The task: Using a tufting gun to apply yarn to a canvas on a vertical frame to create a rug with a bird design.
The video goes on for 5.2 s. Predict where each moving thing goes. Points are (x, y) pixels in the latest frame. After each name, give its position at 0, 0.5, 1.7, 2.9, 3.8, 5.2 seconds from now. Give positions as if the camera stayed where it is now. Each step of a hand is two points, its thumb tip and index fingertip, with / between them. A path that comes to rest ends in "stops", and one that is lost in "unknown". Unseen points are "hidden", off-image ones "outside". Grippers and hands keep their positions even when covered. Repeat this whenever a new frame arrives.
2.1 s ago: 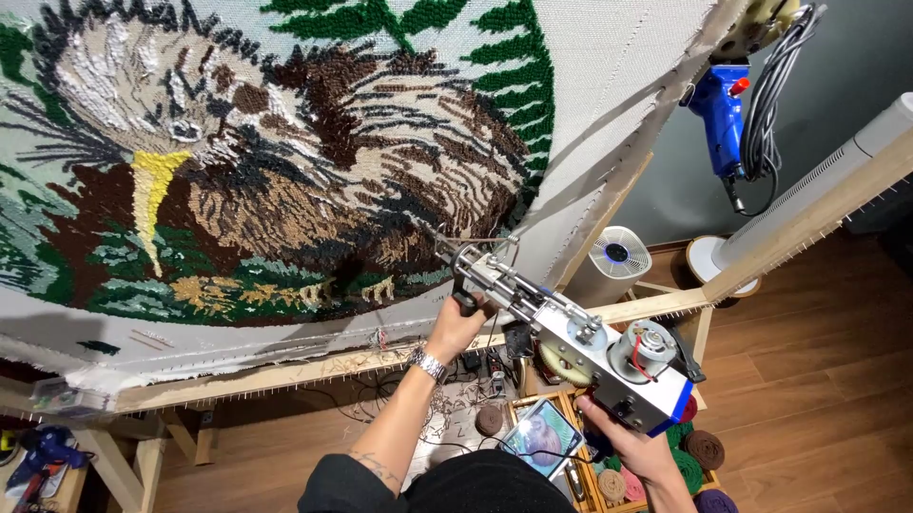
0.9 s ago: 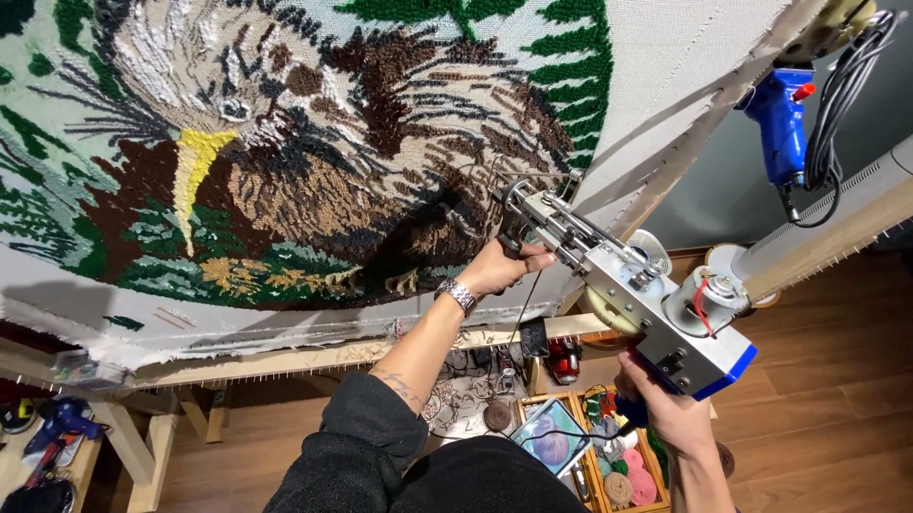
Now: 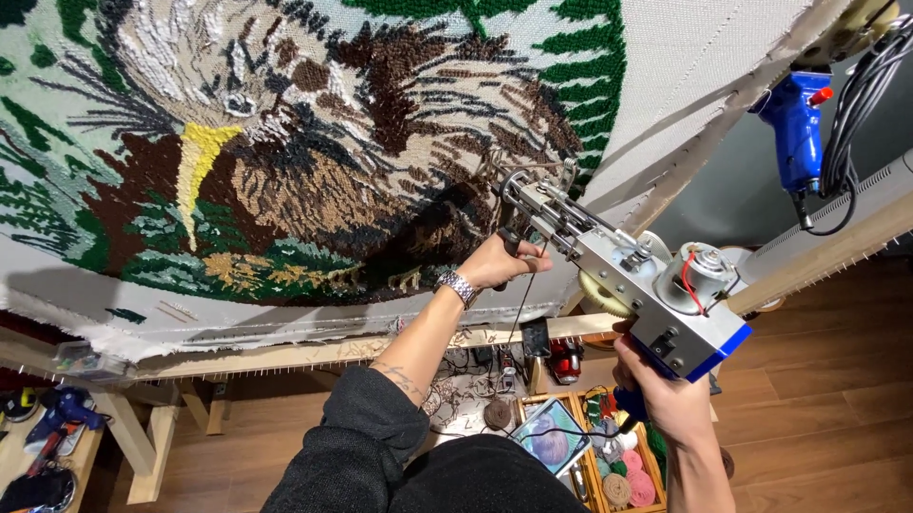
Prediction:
silver and blue tufting gun: (632, 281) (603, 257) (621, 270) (602, 266) (592, 251) (612, 276)
left hand: (551, 264)/(547, 267) (539, 226)/(533, 225) (548, 230)/(542, 230) (540, 235)/(534, 227) (536, 216)/(524, 203) (546, 247)/(541, 246)
right hand: (619, 347)/(625, 345) (583, 320)/(598, 306) (607, 341)/(611, 328) (586, 325)/(602, 301) (579, 307)/(597, 277) (595, 342)/(607, 323)

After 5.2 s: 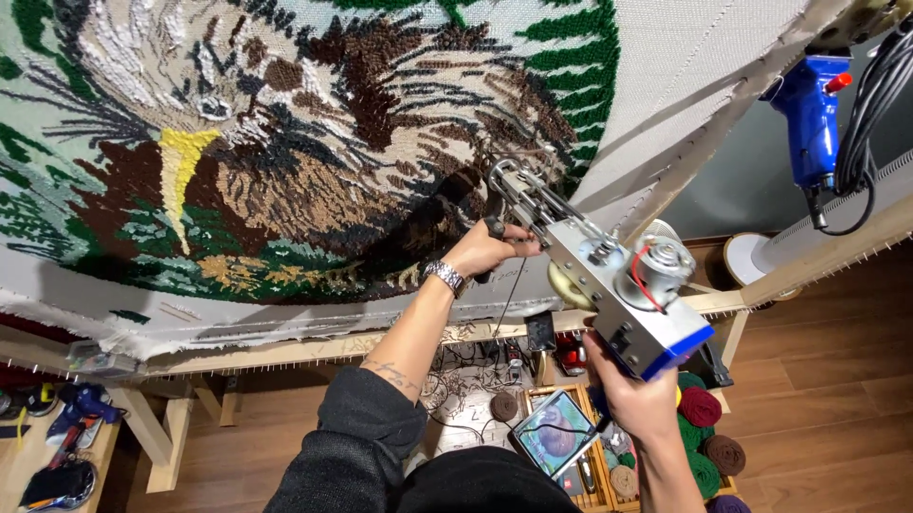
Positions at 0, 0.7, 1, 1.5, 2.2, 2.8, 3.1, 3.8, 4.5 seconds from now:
silver and blue tufting gun: (608, 278) (578, 249) (583, 252) (635, 288) (687, 302) (698, 304) (697, 302) (695, 308) (688, 310)
left hand: (539, 247)/(536, 245) (525, 210)/(520, 206) (528, 212)/(516, 199) (561, 256)/(540, 211) (526, 206)/(528, 195) (486, 178)/(491, 181) (499, 176)/(484, 175) (482, 160)/(484, 159) (477, 159)/(477, 150)
right hand: (588, 348)/(602, 328) (556, 309)/(572, 284) (559, 312)/(579, 286) (620, 361)/(639, 355) (660, 380)/(680, 390) (671, 384)/(693, 384) (671, 384)/(686, 388) (671, 389)/(688, 387) (668, 396)/(686, 389)

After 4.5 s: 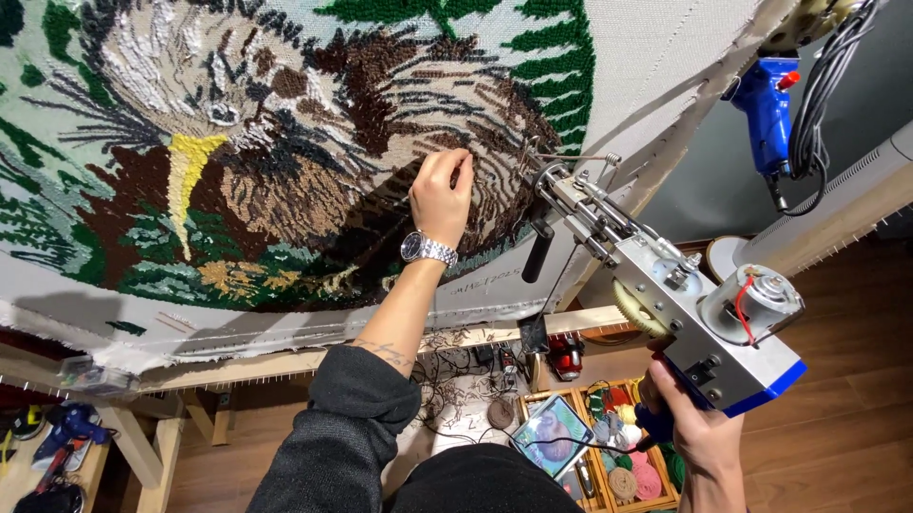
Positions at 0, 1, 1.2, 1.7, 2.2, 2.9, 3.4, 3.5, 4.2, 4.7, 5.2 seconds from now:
silver and blue tufting gun: (666, 289) (665, 298) (648, 298) (637, 291) (618, 285) (585, 263) (554, 256) (553, 252) (575, 262) (613, 295) (597, 292)
left hand: (467, 159)/(466, 151) (512, 210)/(506, 204) (557, 281)/(557, 256) (558, 270)/(550, 274) (549, 262)/(548, 255) (531, 242)/(529, 242) (509, 221)/(505, 218) (509, 218)/(504, 213) (520, 229)/(515, 216) (543, 263)/(543, 260) (536, 271)/(537, 259)
right hand: (652, 369)/(668, 362) (655, 377)/(665, 358) (643, 377)/(661, 373) (637, 368)/(649, 365) (616, 355)/(630, 351) (569, 323)/(579, 316) (545, 324)/(560, 297) (545, 324)/(557, 298) (563, 325)/(582, 300) (601, 378)/(619, 348) (588, 361)/(606, 333)

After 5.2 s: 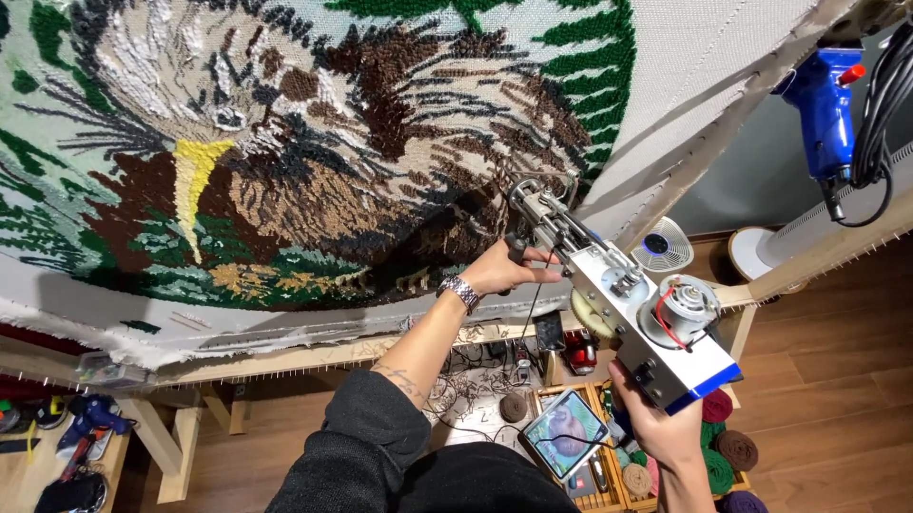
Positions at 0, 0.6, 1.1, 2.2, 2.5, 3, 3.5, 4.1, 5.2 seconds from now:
silver and blue tufting gun: (625, 302) (592, 256) (596, 250) (638, 305) (624, 283) (595, 254) (608, 253) (667, 306) (593, 256)
left hand: (559, 277)/(559, 264) (544, 223)/(536, 218) (543, 212)/(533, 203) (569, 282)/(568, 276) (560, 263)/(559, 256) (544, 225)/(541, 222) (550, 225)/(535, 202) (589, 273)/(586, 263) (545, 234)/(536, 226)
right hand: (615, 377)/(634, 347) (582, 324)/(607, 296) (586, 316)/(608, 291) (630, 384)/(646, 359) (616, 360)/(635, 328) (588, 319)/(610, 289) (596, 322)/(624, 290) (653, 390)/(678, 353) (583, 321)/(610, 296)

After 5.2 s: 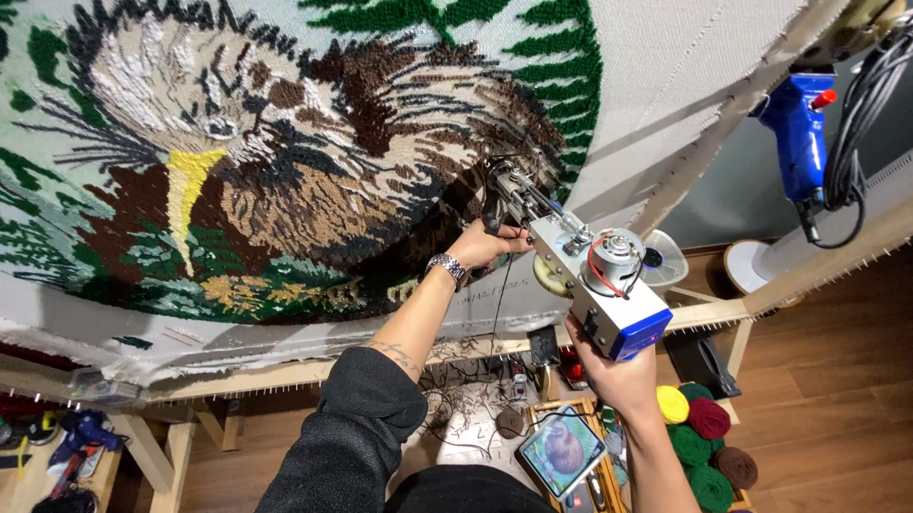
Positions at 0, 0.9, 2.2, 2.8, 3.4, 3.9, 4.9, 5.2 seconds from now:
silver and blue tufting gun: (576, 268) (601, 275) (608, 297) (581, 265) (587, 264) (643, 300) (679, 315) (674, 315)
left hand: (530, 247)/(523, 239) (524, 253)/(537, 238) (547, 279)/(546, 270) (532, 237)/(530, 233) (534, 233)/(527, 224) (558, 249)/(553, 257) (514, 203)/(518, 208) (503, 208)/(490, 201)
right hand: (566, 332)/(592, 307) (592, 346)/(612, 315) (602, 371)/(620, 342) (579, 341)/(597, 316) (585, 338)/(602, 303) (636, 377)/(655, 355) (670, 395)/(681, 375) (668, 396)/(680, 377)

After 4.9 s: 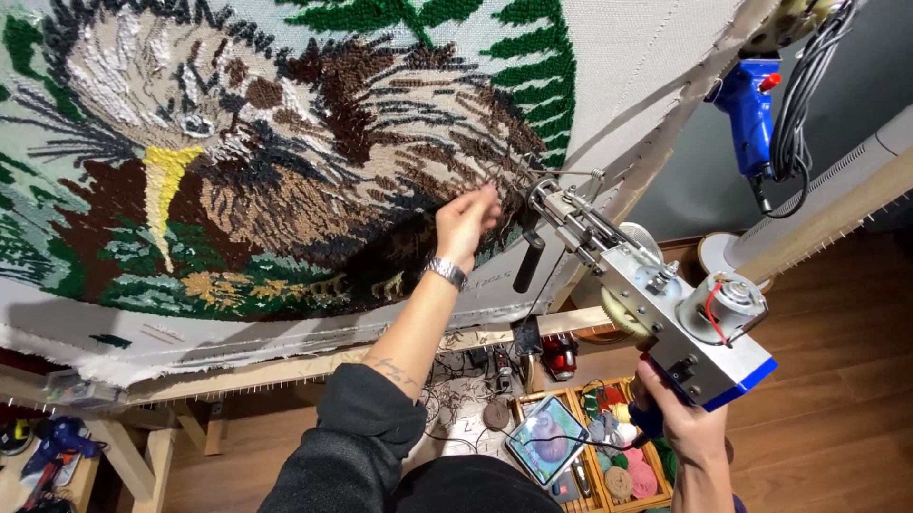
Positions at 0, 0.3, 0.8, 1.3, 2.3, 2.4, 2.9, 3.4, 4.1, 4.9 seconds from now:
silver and blue tufting gun: (648, 295) (644, 295) (649, 297) (640, 291) (635, 298) (635, 298) (624, 296) (606, 283) (577, 265) (551, 247)
left hand: (493, 192)/(497, 197) (482, 196)/(469, 190) (456, 178)/(455, 172) (480, 179)/(467, 174) (529, 277)/(534, 246) (533, 282)/(537, 252) (542, 281)/(538, 284) (536, 275)/(534, 263) (524, 244)/(520, 243) (507, 226)/(506, 223)
right hand: (641, 370)/(651, 351) (638, 371)/(650, 353) (645, 373)/(670, 348) (638, 369)/(658, 347) (632, 370)/(645, 364) (632, 371)/(641, 363) (623, 365)/(634, 363) (605, 351)/(619, 350) (565, 323)/(581, 300) (545, 313)/(564, 283)

